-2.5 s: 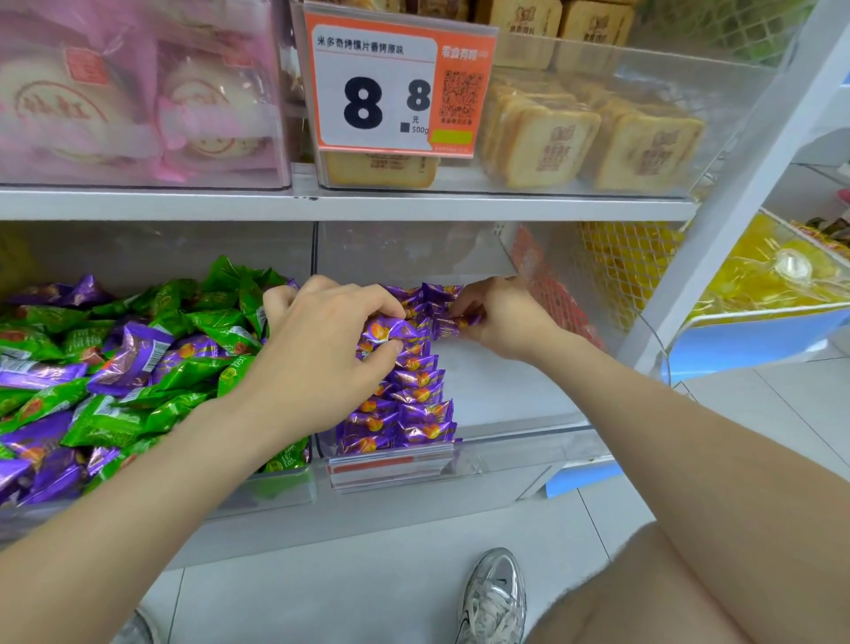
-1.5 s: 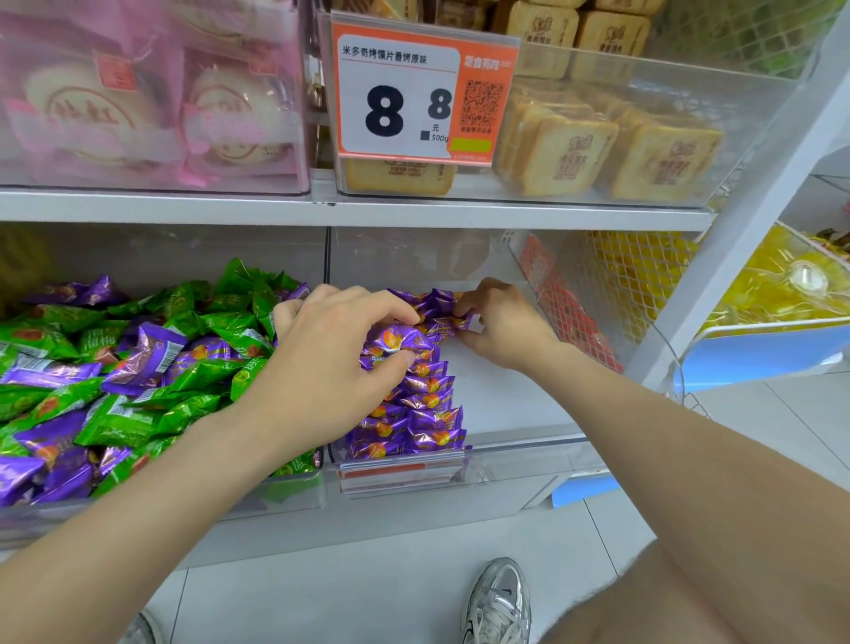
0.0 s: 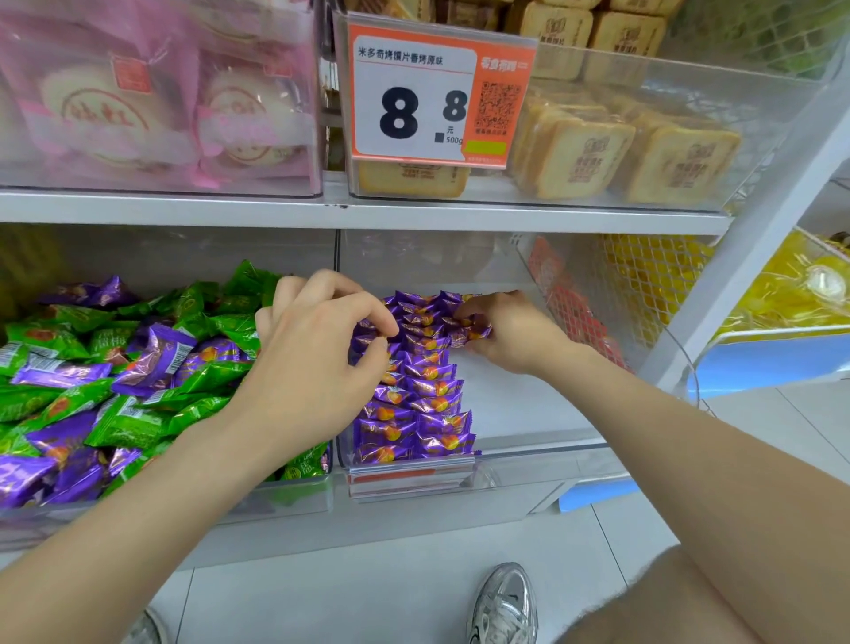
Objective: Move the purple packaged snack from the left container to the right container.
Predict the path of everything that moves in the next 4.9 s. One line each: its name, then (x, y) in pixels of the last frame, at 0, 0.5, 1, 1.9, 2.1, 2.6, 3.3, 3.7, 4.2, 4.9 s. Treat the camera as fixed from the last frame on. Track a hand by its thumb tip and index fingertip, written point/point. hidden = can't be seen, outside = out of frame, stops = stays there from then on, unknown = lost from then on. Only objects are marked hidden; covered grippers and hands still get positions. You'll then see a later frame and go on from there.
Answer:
purple snack packet: (469, 329) (472, 328) (468, 336) (451, 341) (451, 341) (451, 341) hidden hidden hidden hidden
purple snack packet: (210, 357) (210, 357) (210, 357) (210, 357) (193, 358) (190, 360) (206, 315) (442, 305) (487, 360) (480, 344)
purple snack packet: (155, 360) (155, 360) (155, 360) (158, 353) (158, 363) (145, 364) (139, 365) (322, 330) (372, 331) (372, 334)
left hand: (382, 339)/(396, 334) (384, 340)/(398, 340) (384, 338)/(398, 336) (142, 384)/(168, 314) (162, 381)/(178, 357) (174, 388)/(156, 369) (174, 333)/(188, 337) (343, 315)/(325, 315) (401, 326)/(381, 317) (406, 330)/(386, 321)
right hand: (463, 339)/(457, 314) (465, 336)/(470, 313) (478, 332)/(484, 314) (220, 366)/(196, 355) (195, 339)/(207, 349) (203, 357)/(201, 351) (186, 345)/(204, 318) (448, 313)/(449, 307) (477, 361)/(476, 333) (470, 356)/(474, 326)

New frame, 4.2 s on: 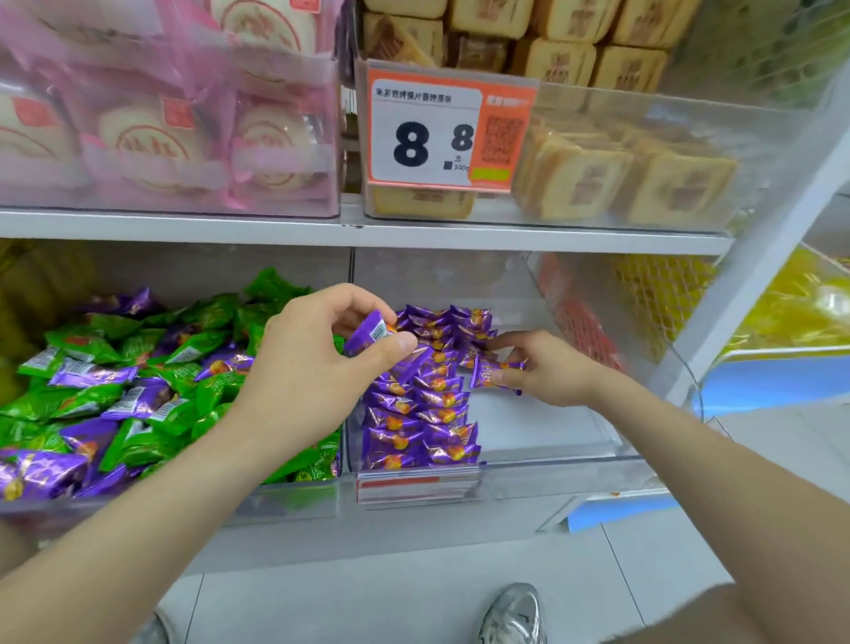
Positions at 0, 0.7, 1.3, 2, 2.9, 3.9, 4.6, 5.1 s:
purple snack packet: (494, 373) (488, 357) (486, 356) (486, 357) (476, 368) hidden hidden hidden
purple snack packet: (382, 343) (382, 345) (381, 345) (381, 345) (414, 352) (485, 369) (482, 376) (480, 381)
left hand: (410, 338)/(392, 329) (415, 342)/(396, 333) (414, 342)/(395, 333) (417, 344)/(399, 333) (433, 375)/(400, 344) (392, 361)/(401, 360) (358, 354)/(352, 355) (93, 429)/(156, 373)
right hand: (484, 374)/(484, 347) (477, 369)/(482, 340) (487, 362)/(473, 335) (489, 366)/(480, 339) (469, 306)/(463, 334) (493, 375)/(481, 360) (426, 340)/(398, 351) (257, 377)/(233, 348)

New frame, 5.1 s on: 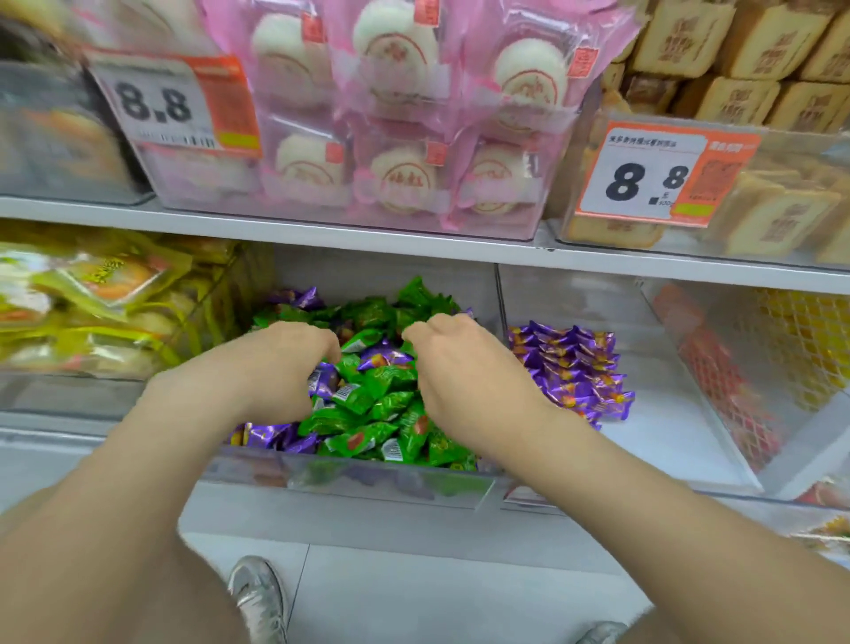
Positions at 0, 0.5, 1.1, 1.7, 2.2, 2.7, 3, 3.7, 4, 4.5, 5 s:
purple snack packet: (384, 357) (354, 368) (337, 346) (396, 311) (503, 317) (640, 371) (630, 413) (621, 411) (641, 419) (641, 419) hidden
purple snack packet: (323, 381) (316, 389) (280, 402) (311, 311) (427, 344) (551, 339) (561, 360) (570, 369) (591, 370) (651, 363) (628, 422)
purple snack packet: hidden hidden hidden (345, 332) (413, 376) hidden hidden hidden (566, 380) (600, 368) (605, 400)
left hand: (297, 399)/(336, 360) (310, 419)/(324, 380) (290, 431)/(289, 391) (327, 336)/(339, 309) (427, 356)/(441, 326) (554, 353)/(561, 309) (569, 376)/(582, 337) (573, 384)/(596, 343) (581, 387)/(612, 348) (585, 382)/(593, 350) (587, 410)/(597, 388)
right hand: (428, 373)/(408, 346) (356, 394)/(376, 374) (337, 329)/(322, 318) (377, 325)/(372, 310) (488, 317)/(492, 316) (640, 381)/(636, 372) (628, 422)/(628, 408) (611, 421)/(614, 400) (638, 358)/(622, 371) (667, 357)/(650, 378) (635, 428)/(627, 408)

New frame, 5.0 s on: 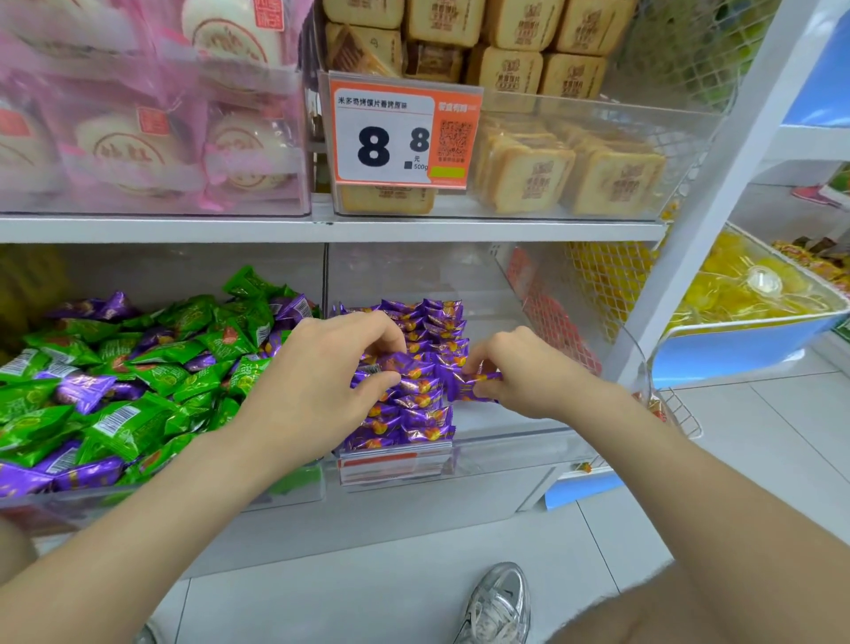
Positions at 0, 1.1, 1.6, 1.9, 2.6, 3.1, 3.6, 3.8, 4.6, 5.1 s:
purple snack packet: (405, 368) (404, 367) (477, 369) (469, 401) (463, 411) hidden hidden hidden hidden hidden
purple snack packet: hidden hidden hidden hidden hidden hidden (267, 328) (267, 328) (249, 349) (224, 325)
purple snack packet: hidden hidden hidden hidden hidden hidden hidden (234, 332) (183, 355) (171, 316)
left hand: (401, 379)/(403, 357) (399, 376)/(396, 358) (393, 381)/(397, 382) (391, 391)/(393, 393) (389, 385)/(391, 388) (268, 325)/(280, 294) (226, 358)/(258, 322) (211, 356)/(239, 342) (169, 391)/(161, 373) (167, 314)/(155, 324)
right hand: (473, 387)/(467, 370) (471, 344)/(463, 347) (487, 368)/(478, 362) (474, 399)/(469, 386) (462, 360)/(449, 363) (328, 326)/(334, 323) (326, 321)/(326, 321) (318, 327)/(311, 318) (254, 388)/(229, 328) (195, 346)/(180, 312)

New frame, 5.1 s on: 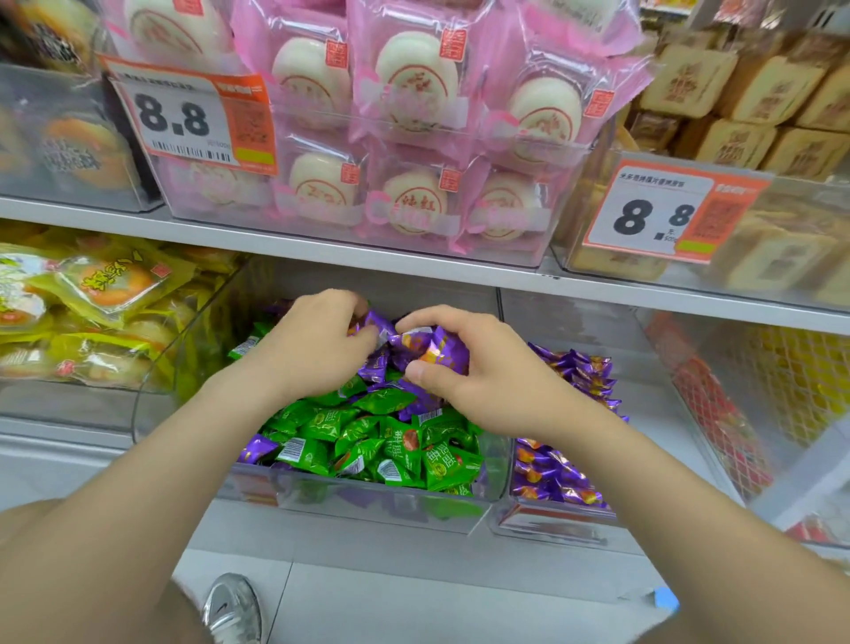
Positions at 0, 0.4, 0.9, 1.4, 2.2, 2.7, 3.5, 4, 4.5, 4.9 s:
purple snack packet: (438, 353) (510, 374) (649, 436) (639, 482) (624, 488) (660, 508) hidden hidden hidden hidden
purple snack packet: (376, 332) (477, 350) (607, 419) (640, 443) (634, 460) (654, 471) (648, 505) (696, 520) hidden hidden
purple snack packet: (373, 363) (433, 399) hidden hidden hidden (590, 430) (632, 454) (635, 471) (654, 496) (638, 527)
left hand: (375, 331)/(360, 336) (483, 360)/(482, 356) (597, 428)/(587, 407) (625, 447)/(613, 425) (632, 467)/(613, 441) (639, 445)/(618, 437) (642, 477)/(647, 443) (667, 505)/(661, 478) (621, 472)/(652, 485) (624, 486)/(651, 502)
right hand: (411, 367)/(402, 334) (489, 381)/(488, 339) (653, 450)/(643, 428) (654, 499)/(640, 478) (635, 507)/(637, 476) (669, 482)/(655, 457) (653, 489)/(659, 484) (674, 460)/(631, 442) (682, 509)/(669, 492) (664, 511)/(651, 511)

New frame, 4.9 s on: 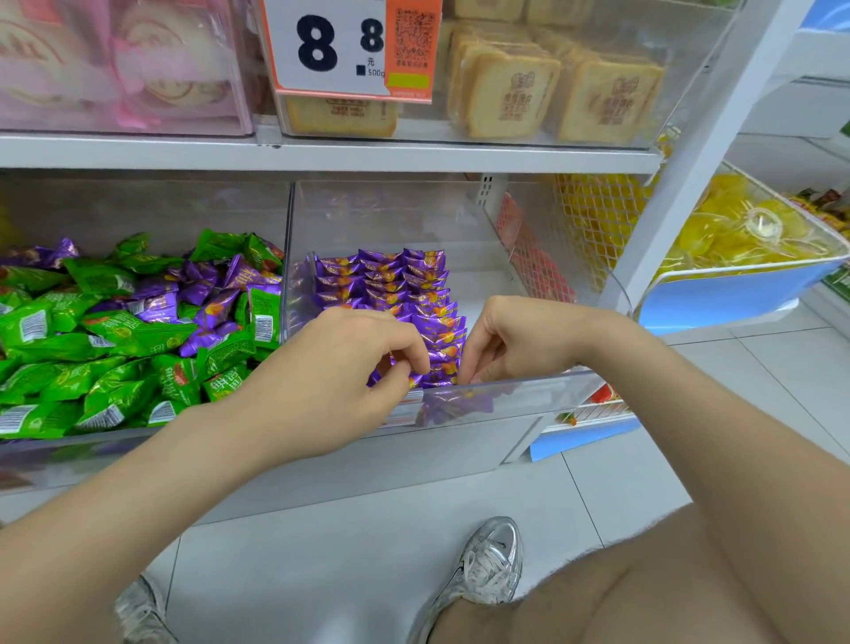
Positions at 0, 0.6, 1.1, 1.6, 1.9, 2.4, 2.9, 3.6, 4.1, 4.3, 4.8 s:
purple snack packet: hidden hidden hidden (248, 275) (247, 278) (227, 265) (253, 250) (476, 258) (452, 262) stops
purple snack packet: hidden hidden hidden hidden (230, 286) (214, 270) (196, 273) (362, 267) (355, 281) stops
left hand: (403, 364)/(427, 372) (389, 359)/(411, 369) (196, 320)/(194, 312) (230, 337)/(254, 259) (235, 318)/(250, 259) (220, 267)/(212, 263) (222, 276)/(231, 249) (370, 261)/(369, 244) (373, 276)/(372, 265) stops
right hand: (472, 379)/(459, 382) (457, 393)/(487, 375) (292, 311)/(270, 306) (275, 265)/(284, 251) (268, 259)/(280, 244) (278, 258)/(283, 239) (244, 242)/(250, 249) (488, 263)/(478, 253) (479, 265)/(474, 258) (474, 260)/(473, 249) (453, 267)/(470, 247)

